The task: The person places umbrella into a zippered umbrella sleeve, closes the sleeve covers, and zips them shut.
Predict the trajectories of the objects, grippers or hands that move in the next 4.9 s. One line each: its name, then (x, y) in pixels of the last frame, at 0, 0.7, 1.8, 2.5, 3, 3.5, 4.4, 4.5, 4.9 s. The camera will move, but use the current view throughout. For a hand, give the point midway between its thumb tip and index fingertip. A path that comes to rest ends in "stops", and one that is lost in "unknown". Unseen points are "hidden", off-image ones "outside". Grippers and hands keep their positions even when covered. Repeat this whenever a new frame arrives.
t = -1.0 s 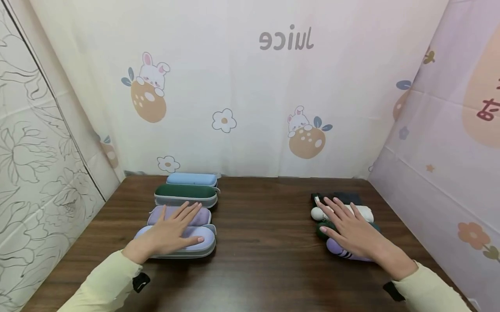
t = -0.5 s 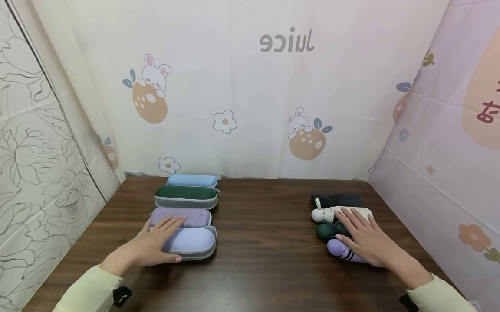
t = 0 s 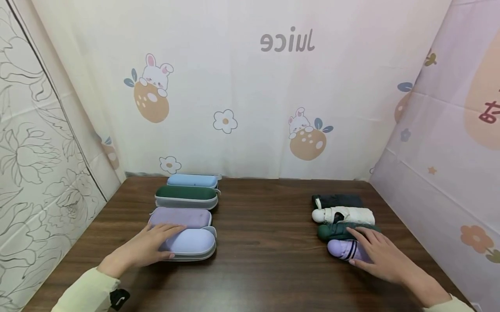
lavender rounded umbrella case: (176, 244) (177, 242) (223, 240) (257, 229) (259, 227) (256, 227) (257, 229) stops
purple striped folded umbrella: (363, 251) (363, 251) (363, 251) (363, 251) (363, 251) (364, 251) (350, 249) (345, 247) (324, 240)
left hand: (186, 243) (188, 243) (237, 229) (272, 218) (275, 218) (272, 218) (273, 219) stops
right hand: (357, 246) (363, 254) (365, 255) (366, 255) (366, 254) (371, 254) (356, 252) (351, 250) (331, 243)

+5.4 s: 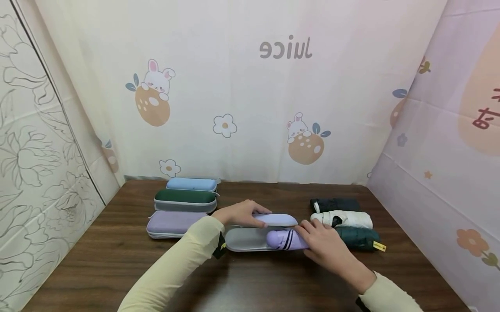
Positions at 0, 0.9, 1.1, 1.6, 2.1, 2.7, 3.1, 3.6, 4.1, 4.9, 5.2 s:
purple striped folded umbrella: (301, 239) (279, 239) (275, 240) (267, 241) (265, 241) (264, 244) (264, 244) (264, 244) hidden hidden hidden
left hand: (277, 223) (280, 219) (281, 220) (281, 219) (279, 218) (279, 221) (281, 227) (283, 236) (265, 242) (256, 245) (255, 229)
right hand: (307, 241) (284, 236) (281, 235) (274, 240) (272, 239) (295, 216) (294, 223) (293, 231) (293, 237) (280, 241) (279, 242)

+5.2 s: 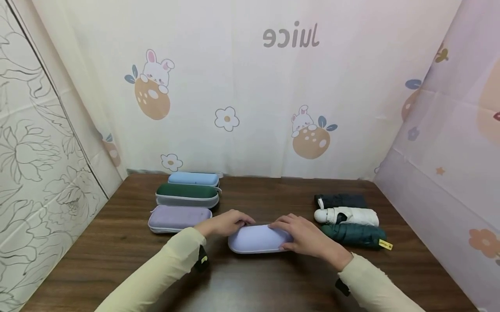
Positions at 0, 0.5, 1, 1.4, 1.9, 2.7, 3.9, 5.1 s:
left hand: (256, 226) (252, 227) (247, 228) (242, 228) (234, 232) (233, 242) (248, 223) (252, 234)

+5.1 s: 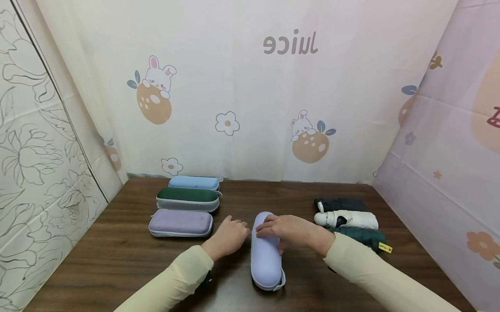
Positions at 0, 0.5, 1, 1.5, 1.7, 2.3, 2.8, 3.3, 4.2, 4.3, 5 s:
lavender rounded umbrella case: (266, 250) (261, 251) (263, 246) (268, 242) (268, 242) (268, 242) (268, 241) (270, 239) (267, 203) (267, 196) (266, 180)
left hand: (253, 236) (251, 242) (236, 242) (229, 247) (231, 250) (240, 256) (241, 256) (246, 238) (245, 202) (246, 196) (249, 180)
right hand: (275, 246) (271, 246) (274, 244) (276, 242) (277, 242) (277, 244) (279, 241) (304, 241) (301, 202) (301, 196) (296, 180)

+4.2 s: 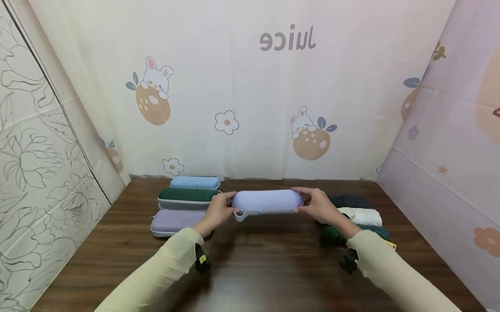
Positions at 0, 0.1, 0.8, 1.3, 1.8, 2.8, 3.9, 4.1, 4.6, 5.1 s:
lavender rounded umbrella case: (267, 202) (267, 195) (266, 178) (263, 182) (263, 185) (262, 178) stops
mauve flat umbrella case: (182, 224) (182, 224) (182, 224) (182, 224) (182, 224) (182, 224) (182, 224) (182, 223) (183, 225) (193, 229)
left hand: (245, 202) (246, 196) (249, 179) (246, 182) (248, 187) (197, 207) (184, 224) (184, 224) (186, 226) (197, 224)
right hand: (301, 201) (301, 194) (297, 178) (292, 182) (293, 185) (315, 190) (359, 238) stops

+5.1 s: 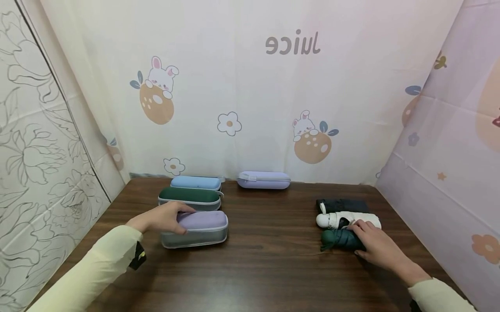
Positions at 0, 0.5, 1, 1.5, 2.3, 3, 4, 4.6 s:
mauve flat umbrella case: (195, 230) (219, 230) (246, 234) (263, 233) stops
dark green folded umbrella: (354, 240) (354, 240) (354, 240) (354, 240) (352, 242) (322, 238) (284, 238) (271, 239)
left hand: (198, 224) (222, 220) (251, 221) (267, 221) stops
right hand: (360, 242) (360, 242) (361, 243) (361, 244) (357, 244) (330, 241) (292, 239) (279, 238)

